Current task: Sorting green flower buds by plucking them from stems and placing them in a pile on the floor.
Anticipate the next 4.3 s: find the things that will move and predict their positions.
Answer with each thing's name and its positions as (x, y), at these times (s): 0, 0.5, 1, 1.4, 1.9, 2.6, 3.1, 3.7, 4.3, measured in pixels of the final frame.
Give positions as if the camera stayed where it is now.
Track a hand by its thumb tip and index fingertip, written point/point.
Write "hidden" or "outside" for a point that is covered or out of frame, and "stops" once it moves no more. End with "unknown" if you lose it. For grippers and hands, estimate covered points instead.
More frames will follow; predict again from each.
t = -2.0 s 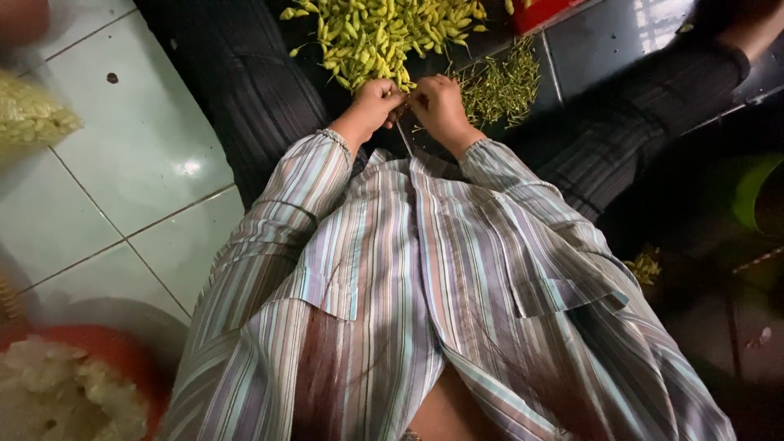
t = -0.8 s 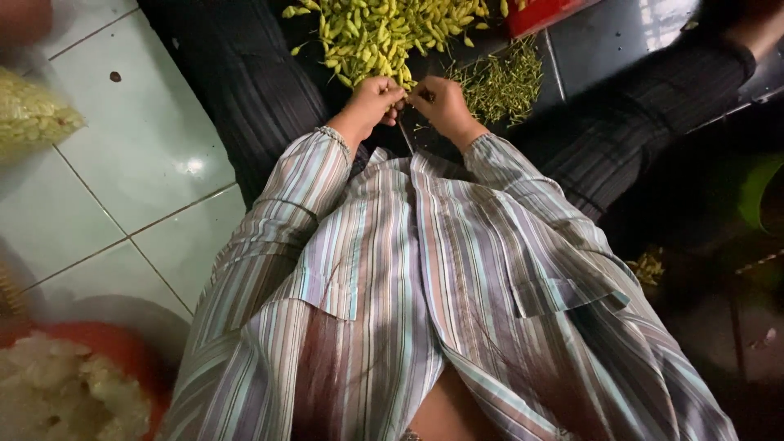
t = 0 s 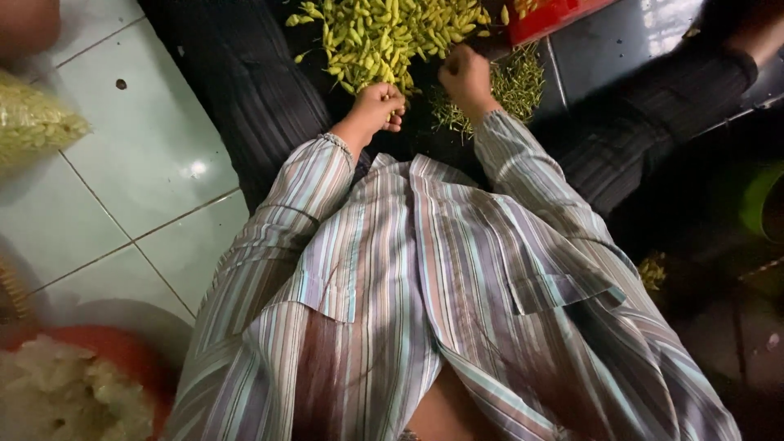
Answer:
handful of green buds: (394, 108) (395, 105) (394, 101) (388, 94) (393, 104) stops
left hand: (402, 102)/(401, 104) (407, 110)/(404, 110) (405, 98)/(400, 104) (390, 78)/(395, 80) (401, 98)/(400, 102) stops
right hand: (446, 71)/(449, 64) (411, 105)/(415, 107) (426, 94)/(429, 93) (416, 77)/(417, 68) (406, 107)/(410, 103) (429, 93)/(429, 75) (417, 85)/(418, 83) (423, 87)/(425, 81) (417, 68)/(420, 66)

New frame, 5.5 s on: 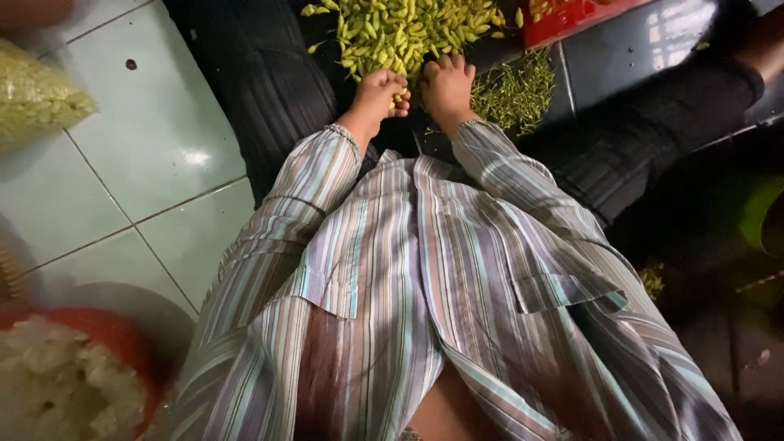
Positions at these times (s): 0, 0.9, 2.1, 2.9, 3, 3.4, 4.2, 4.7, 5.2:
handful of green buds: (398, 98) (409, 98) (391, 87) (407, 101) (411, 100) (418, 103) (409, 96) (408, 99) (410, 104)
left hand: (400, 89)/(403, 84) (412, 82)/(412, 88) (386, 79)/(397, 74) (415, 78)/(413, 79) (420, 77)/(418, 74) (426, 89)/(425, 84) (384, 49)/(430, 76) (379, 49)/(432, 75) (384, 51)/(431, 84)
right hand: (426, 80)/(429, 71) (421, 96)/(422, 91) (425, 94)/(429, 79) (418, 86)/(422, 83) (421, 81)/(426, 80) (428, 80)/(435, 78) (421, 88)/(421, 76) (414, 102)/(412, 83) (414, 101)/(413, 97)

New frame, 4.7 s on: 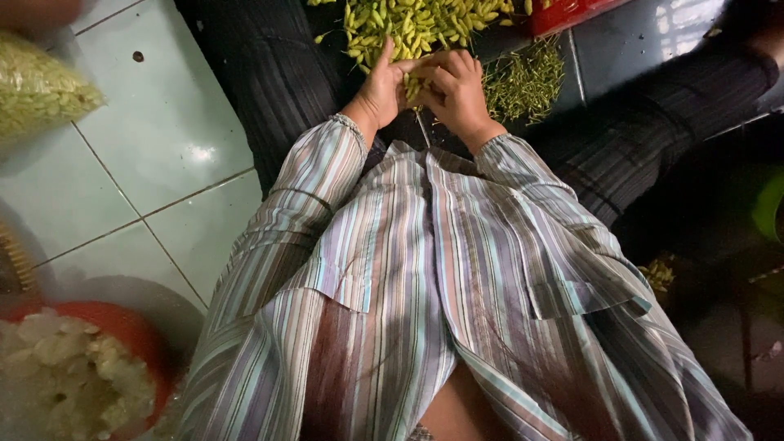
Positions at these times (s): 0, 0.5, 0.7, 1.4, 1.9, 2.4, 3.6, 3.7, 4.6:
handful of green buds: (414, 88) (416, 93) (408, 93) (279, 103) (323, 99) (386, 78) (408, 106) (407, 106) (395, 91)
left hand: (385, 36)/(439, 64) (390, 39)/(438, 73) (376, 47)/(425, 75) (217, 91)/(284, 78) (314, 78)/(319, 75) (390, 58)/(387, 58) (421, 104)/(423, 100) (423, 104)/(421, 98) (396, 75)/(400, 77)
right hand: (420, 91)/(419, 72) (421, 91)/(419, 87) (423, 91)/(426, 79) (623, 106)/(627, 98) (515, 72)/(521, 63) (424, 100)/(429, 88) (425, 85)/(423, 86) (420, 86)/(420, 91) (436, 75)/(438, 68)

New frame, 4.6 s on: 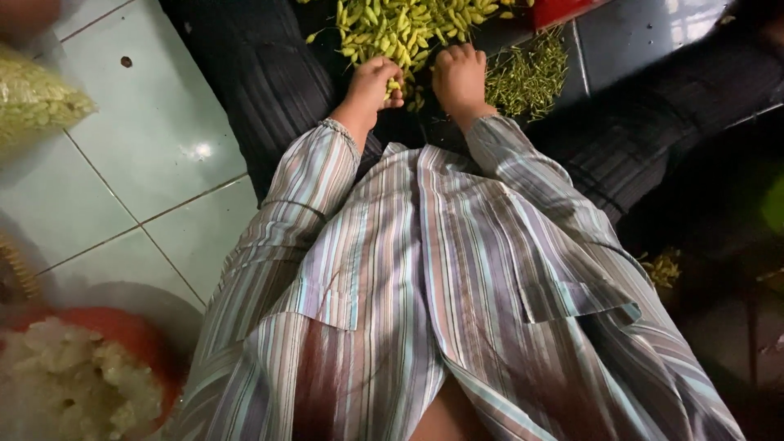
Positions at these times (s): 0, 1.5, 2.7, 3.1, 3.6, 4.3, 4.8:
left hand: (395, 70)/(400, 72) (416, 76)/(414, 79) (417, 89)/(411, 91) (407, 73)/(407, 77) (414, 82)/(413, 86) (407, 70)/(412, 73) (404, 66)/(407, 68)
right hand: (438, 68)/(440, 60) (420, 86)/(424, 80) (426, 90)/(425, 86) (433, 93)/(427, 88) (438, 79)/(435, 68) (454, 81)/(443, 58) (424, 101)/(424, 86)

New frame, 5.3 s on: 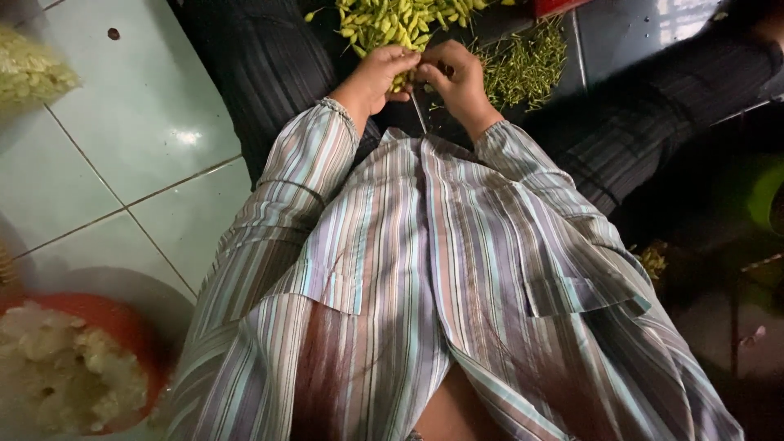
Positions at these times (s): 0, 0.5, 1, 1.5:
handful of green buds: (401, 80) (391, 62) (389, 65) (400, 70)
left hand: (417, 57)/(420, 63) (396, 38)/(399, 44) (395, 40)/(398, 44) (413, 59)/(409, 63)

